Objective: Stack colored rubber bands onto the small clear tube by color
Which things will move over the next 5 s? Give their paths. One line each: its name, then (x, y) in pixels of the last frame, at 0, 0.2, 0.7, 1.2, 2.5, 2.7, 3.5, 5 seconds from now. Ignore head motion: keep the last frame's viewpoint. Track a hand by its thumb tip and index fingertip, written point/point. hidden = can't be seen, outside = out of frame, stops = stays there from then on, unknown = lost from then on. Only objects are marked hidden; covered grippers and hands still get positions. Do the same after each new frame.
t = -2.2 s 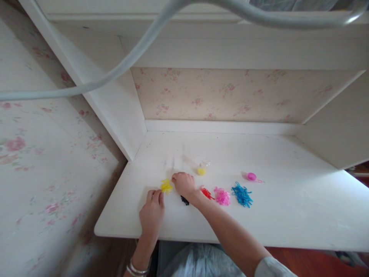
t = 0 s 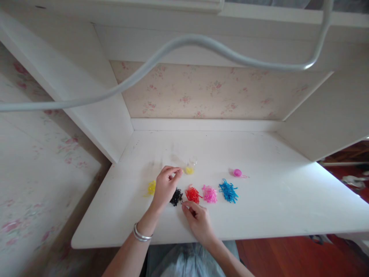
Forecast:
yellow rubber band: (184, 170) (191, 162) (194, 158) hidden hidden hidden hidden hidden
yellow rubber band: hidden hidden hidden hidden (154, 186) (163, 185) (190, 170) hidden
left hand: (181, 171)/(182, 170) (189, 161)/(190, 160) (192, 157)/(194, 155) (171, 176)/(173, 173) (154, 193)/(155, 187) (162, 188)/(163, 186) (188, 169)/(186, 171) (148, 198)/(147, 194)
right hand: (185, 207)/(182, 208) (185, 208)/(181, 209) (186, 209)/(181, 210) (185, 210)/(181, 210) (185, 212)/(181, 214) (185, 212)/(181, 214) (187, 211)/(182, 215) (171, 205)/(168, 207)

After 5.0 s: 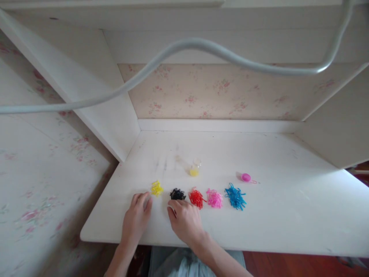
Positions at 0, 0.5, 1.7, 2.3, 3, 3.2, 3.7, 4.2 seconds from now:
yellow rubber band: hidden (157, 191) (174, 178) (197, 164) hidden hidden hidden hidden
yellow rubber band: hidden hidden (149, 191) (147, 193) (147, 194) (155, 187) (198, 160) (200, 161)
left hand: (150, 199)/(150, 194) (149, 197)/(149, 192) (146, 197)/(148, 193) (145, 196)/(144, 193) (144, 196)/(143, 197) (154, 187)/(152, 189) (196, 157)/(196, 157) (198, 156)/(199, 156)
right hand: (172, 208)/(169, 209) (161, 197)/(159, 199) (180, 179)/(177, 183) (201, 163)/(199, 165) (203, 165)/(200, 166) (202, 189)/(198, 191) (197, 214)/(191, 215) (196, 216)/(191, 218)

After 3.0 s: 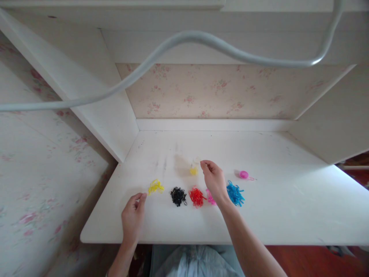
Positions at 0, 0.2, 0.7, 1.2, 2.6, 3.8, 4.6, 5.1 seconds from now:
yellow rubber band: (148, 193) (156, 185) (198, 158) (200, 159) hidden hidden hidden hidden
yellow rubber band: hidden hidden hidden hidden (160, 186) (202, 162) hidden hidden
yellow rubber band: hidden hidden hidden hidden hidden (161, 194) (162, 195) (200, 161)
left hand: (145, 195)/(144, 196) (155, 185)/(154, 188) (196, 155)/(196, 155) (198, 154)/(199, 155) (149, 195)/(148, 193) (157, 200)/(158, 196) (158, 198)/(159, 199) (196, 160)/(195, 161)
right hand: (203, 163)/(200, 164) (203, 186)/(199, 188) (198, 210)/(192, 212) (198, 213)/(192, 215) (165, 193)/(162, 193) (208, 164)/(203, 165) (221, 211)/(215, 212) (220, 211)/(213, 212)

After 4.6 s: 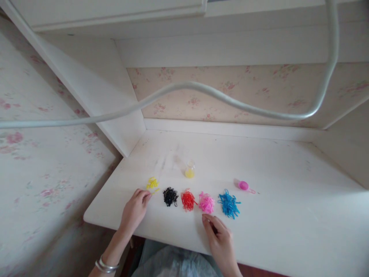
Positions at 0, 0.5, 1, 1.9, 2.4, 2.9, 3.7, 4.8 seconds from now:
yellow rubber band: (154, 192) (189, 165) hidden hidden hidden hidden hidden hidden
yellow rubber band: hidden hidden hidden (155, 185) (178, 171) (189, 164) hidden hidden
yellow rubber band: hidden hidden hidden hidden (146, 185) (148, 184) (158, 177) hidden
left hand: (149, 194)/(150, 195) (185, 163)/(186, 164) (180, 163)/(182, 162) (144, 189)/(145, 187) (143, 188)/(144, 186) (145, 189)/(145, 185) (156, 180)/(156, 178) (153, 186)/(154, 184)
right hand: (205, 219)/(201, 218) (204, 218)/(199, 218) (203, 219)/(198, 218) (159, 190)/(158, 192) (181, 173)/(178, 173) (194, 163)/(191, 161) (195, 215)/(190, 213) (182, 213)/(177, 213)

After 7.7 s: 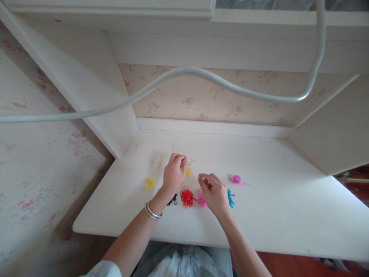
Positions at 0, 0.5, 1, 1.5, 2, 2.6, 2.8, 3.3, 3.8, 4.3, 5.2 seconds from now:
yellow rubber band: hidden hidden hidden (151, 181) (152, 180) (183, 165) (189, 162) hidden hidden hidden hidden
yellow rubber band: hidden hidden hidden hidden (147, 189) (143, 189) (143, 189) (149, 182) (186, 160) hidden hidden
left hand: (186, 160)/(188, 160) (165, 169)/(169, 167) (145, 195)/(144, 192) (145, 193)/(146, 191) (143, 193)/(145, 191) (139, 191)/(141, 190) (138, 191)/(140, 190) (146, 184)/(149, 183) (183, 161)/(186, 160) (162, 171)/(164, 168) (149, 192)/(149, 189)
right hand: (202, 178)/(198, 177) (178, 188)/(173, 189) (154, 185)/(155, 184) (154, 182)/(155, 185) (155, 181)/(155, 185) (187, 167)/(186, 169) (193, 161)/(192, 163) (193, 161)/(192, 164) (183, 207)/(182, 216) (176, 203)/(173, 209) (164, 187)/(162, 192)

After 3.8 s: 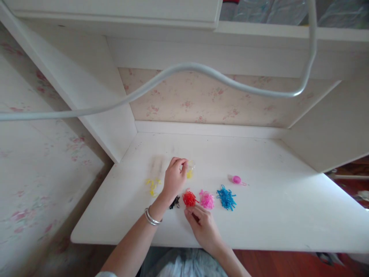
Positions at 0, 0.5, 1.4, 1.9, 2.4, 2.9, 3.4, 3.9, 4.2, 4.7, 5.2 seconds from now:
yellow rubber band: hidden hidden (162, 190) (194, 160) hidden hidden hidden hidden hidden hidden hidden
yellow rubber band: hidden hidden hidden (151, 190) (147, 189) (177, 169) (195, 162) hidden hidden hidden hidden
yellow rubber band: hidden hidden hidden hidden hidden hidden hidden hidden hidden (158, 190) (161, 182)
left hand: (186, 163)/(189, 162) (165, 174)/(167, 170) (151, 196)/(151, 193) (148, 193)/(148, 192) (145, 190)/(145, 192) (175, 170)/(176, 172) (192, 161)/(193, 160) (180, 167)/(181, 164) (160, 191)/(157, 188) (157, 194)/(155, 194) (160, 181)/(159, 180)
right hand: (188, 209)/(186, 219) (180, 205)/(177, 212) (167, 190)/(166, 195) (198, 160)/(194, 158) (197, 161)/(192, 158) (199, 212)/(193, 209) (200, 214)/(193, 212) stops

